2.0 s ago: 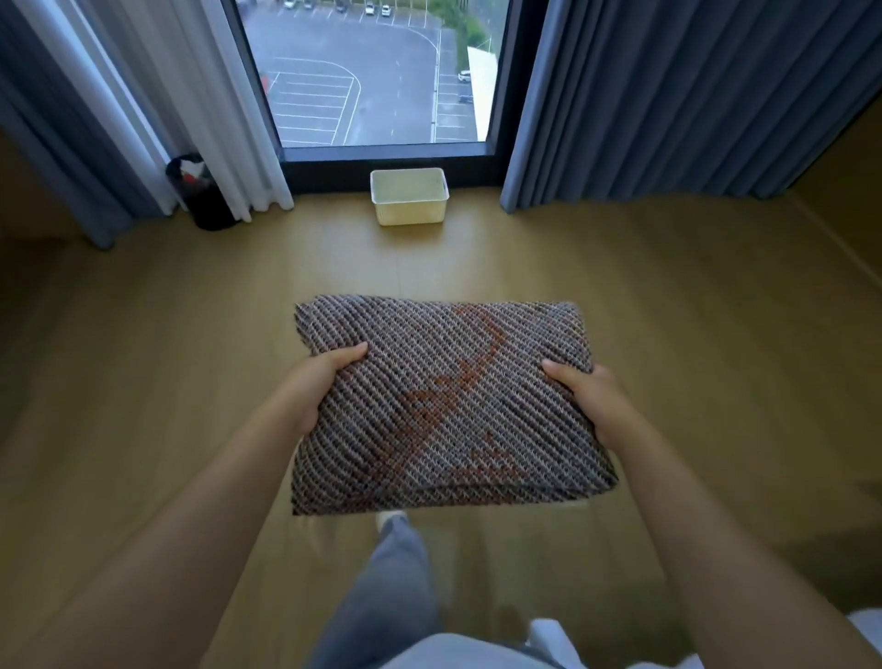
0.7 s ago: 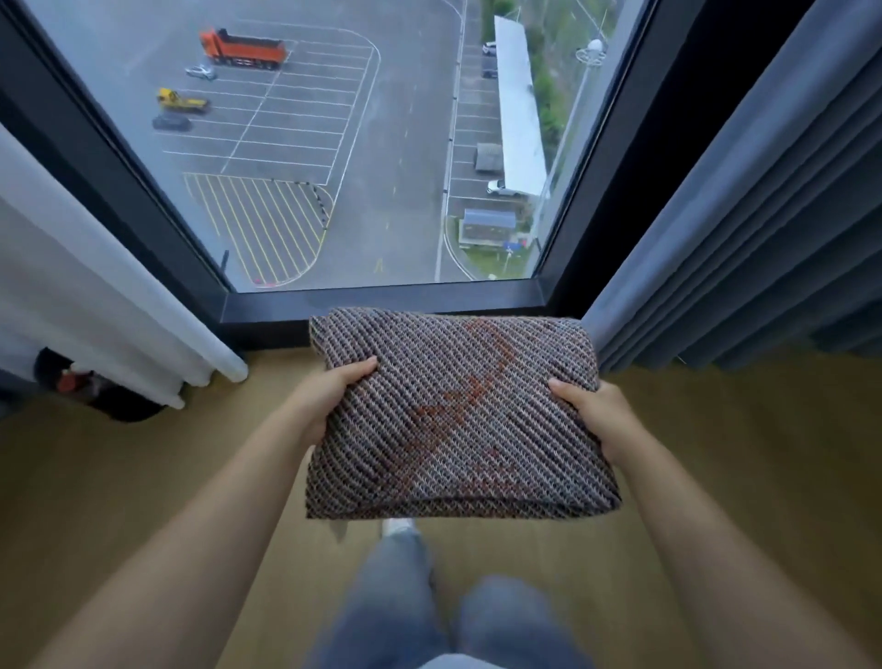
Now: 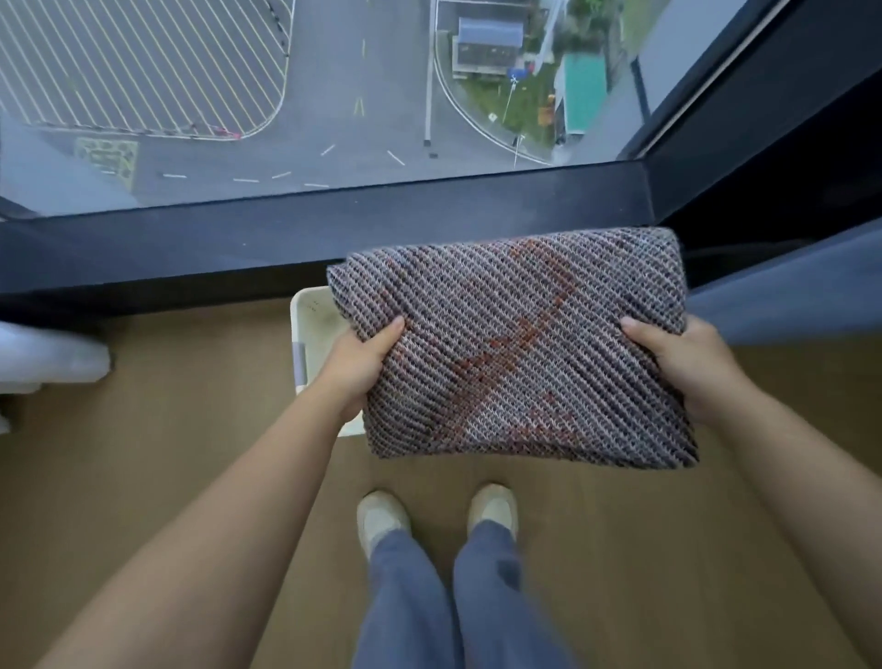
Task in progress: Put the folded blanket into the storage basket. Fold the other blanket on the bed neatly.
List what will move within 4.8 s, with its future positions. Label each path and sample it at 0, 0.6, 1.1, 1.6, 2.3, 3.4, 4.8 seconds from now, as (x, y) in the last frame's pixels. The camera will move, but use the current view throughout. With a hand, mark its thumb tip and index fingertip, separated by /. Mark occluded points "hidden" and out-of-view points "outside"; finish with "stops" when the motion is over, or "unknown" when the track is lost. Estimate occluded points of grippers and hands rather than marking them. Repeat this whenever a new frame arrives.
folded gray and orange knit blanket: (518, 346) (406, 355) (400, 353) (402, 361) (419, 317) hidden hidden
left hand: (404, 315)/(393, 312) (339, 339)/(319, 348) (390, 404)/(369, 333) (385, 402)/(361, 329) (439, 413)/(447, 332) unknown
right hand: (617, 320)/(626, 311) (465, 338)/(477, 339) (426, 387)/(418, 314) (437, 391)/(427, 317) (478, 408)/(491, 342) unknown

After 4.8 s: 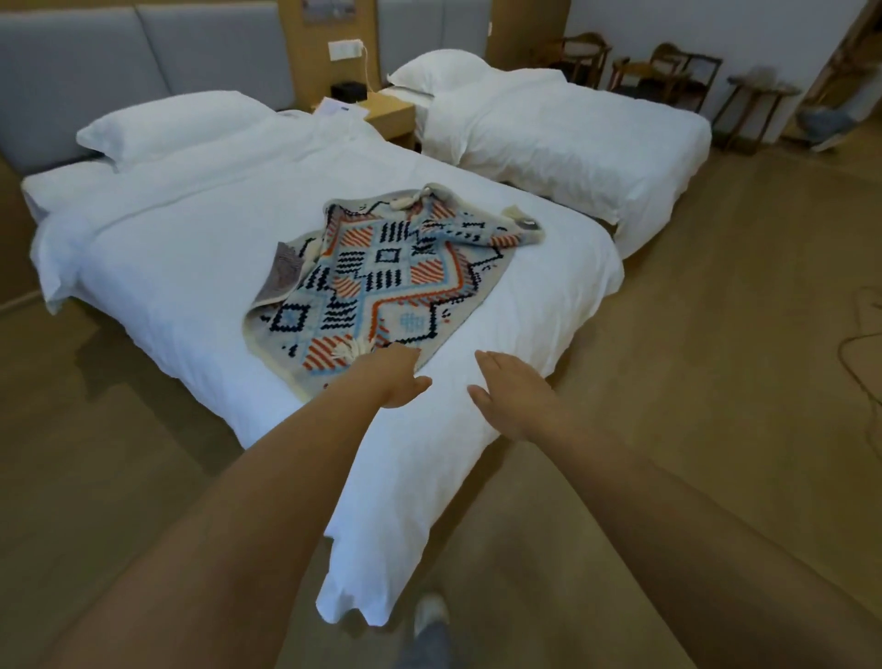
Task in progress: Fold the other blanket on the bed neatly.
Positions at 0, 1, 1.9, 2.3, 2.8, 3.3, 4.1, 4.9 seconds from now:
geometric patterned blanket with tassels: (386, 269) (386, 269) (386, 269) (375, 275) (411, 248) (391, 249) (418, 236) (456, 213)
left hand: (430, 376)/(414, 344) (508, 195)/(492, 186) (449, 187)/(437, 189) (412, 195)/(405, 193) (393, 177)/(391, 181) (424, 198)/(410, 193) (515, 253)/(498, 250) (540, 240)/(531, 244)
right hand: (469, 380)/(478, 344) (540, 185)/(537, 184) (464, 172)/(463, 174) (431, 196)/(428, 190) (437, 172)/(442, 176) (440, 186)/(442, 189) (524, 230)/(524, 229) (557, 211)/(557, 212)

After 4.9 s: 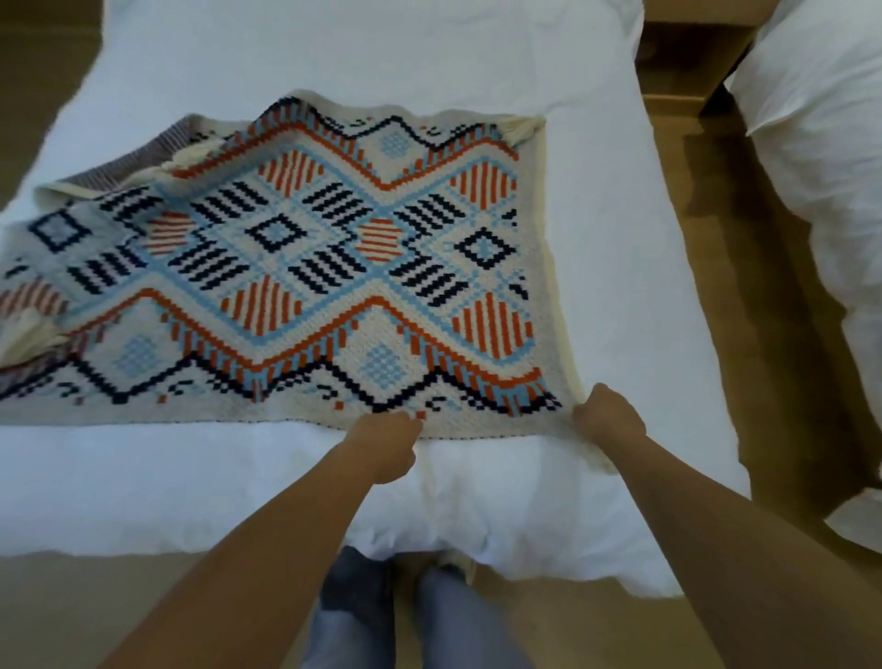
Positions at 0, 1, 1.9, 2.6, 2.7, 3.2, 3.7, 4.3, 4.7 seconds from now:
geometric patterned blanket with tassels: (276, 262) (61, 324) (189, 260) (179, 278) (186, 275) (238, 263) (238, 263) (184, 225) (67, 154)
left hand: (409, 438)/(415, 419) outside outside/(1, 366) outside outside outside (57, 215)/(81, 202) (89, 167)/(117, 156) (14, 134)/(39, 137)
right hand: (580, 407)/(593, 403) outside outside outside outside outside (71, 224)/(77, 230) (123, 153)/(133, 161) (48, 110)/(43, 114)

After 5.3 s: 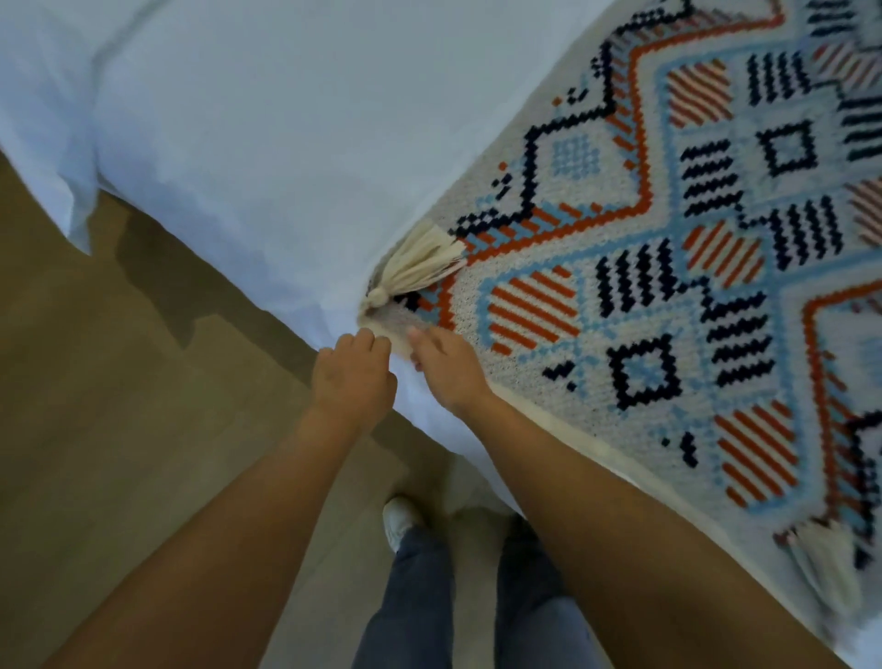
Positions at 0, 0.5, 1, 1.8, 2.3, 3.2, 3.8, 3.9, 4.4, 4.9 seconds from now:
geometric patterned blanket with tassels: (717, 262) (724, 272) (744, 233) (744, 233) (744, 233) (744, 233) (744, 233) (744, 233) (744, 155) (790, 139)
left hand: (376, 360)/(375, 349) (414, 338)/(352, 291) (595, 436)/(596, 384) (813, 621)/(831, 569) outside outside outside outside outside outside
right hand: (408, 332)/(410, 365) (517, 382)/(526, 361) (659, 446)/(667, 425) outside outside outside outside outside outside outside

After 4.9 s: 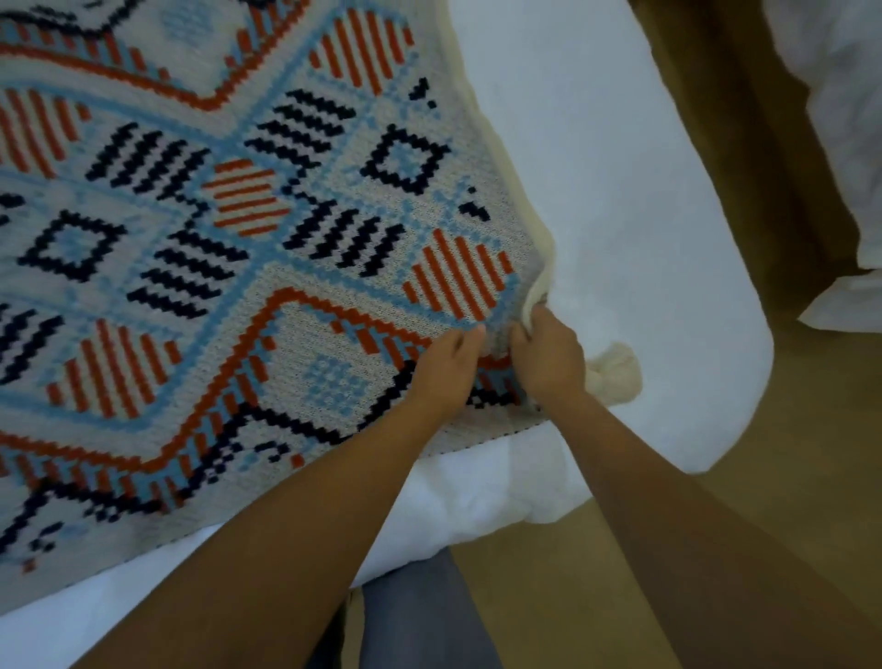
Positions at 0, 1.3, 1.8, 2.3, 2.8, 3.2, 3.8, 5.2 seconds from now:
geometric patterned blanket with tassels: (200, 248) outside outside outside outside outside outside outside
left hand: (486, 324)/(486, 349) outside outside outside outside outside outside outside
right hand: (515, 317)/(525, 330) outside outside outside outside outside outside outside

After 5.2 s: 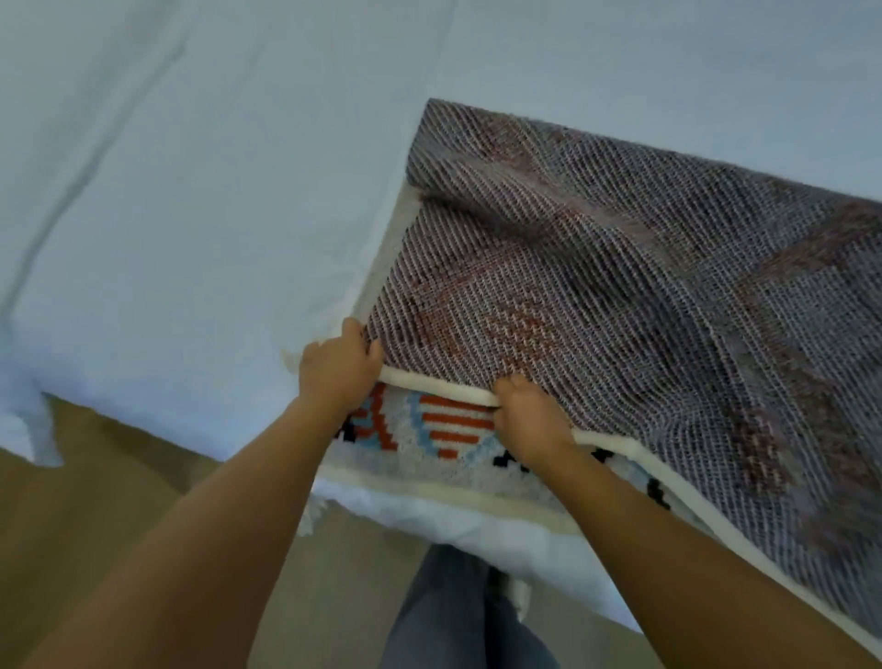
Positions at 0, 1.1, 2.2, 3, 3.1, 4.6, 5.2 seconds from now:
geometric patterned blanket with tassels: (620, 331) (578, 377) (665, 374) (745, 391) (746, 396) (465, 318) (483, 312)
left hand: (377, 335)/(357, 340) (460, 503)/(463, 454) (721, 524)/(688, 500) outside/(862, 491) outside/(860, 485) (362, 320)/(334, 335) (403, 277)/(388, 284)
right hand: (501, 401)/(498, 397) (525, 549)/(524, 527) (853, 576)/(860, 563) outside (878, 598)/(879, 612) (304, 437)/(326, 434) (359, 374)/(367, 390)

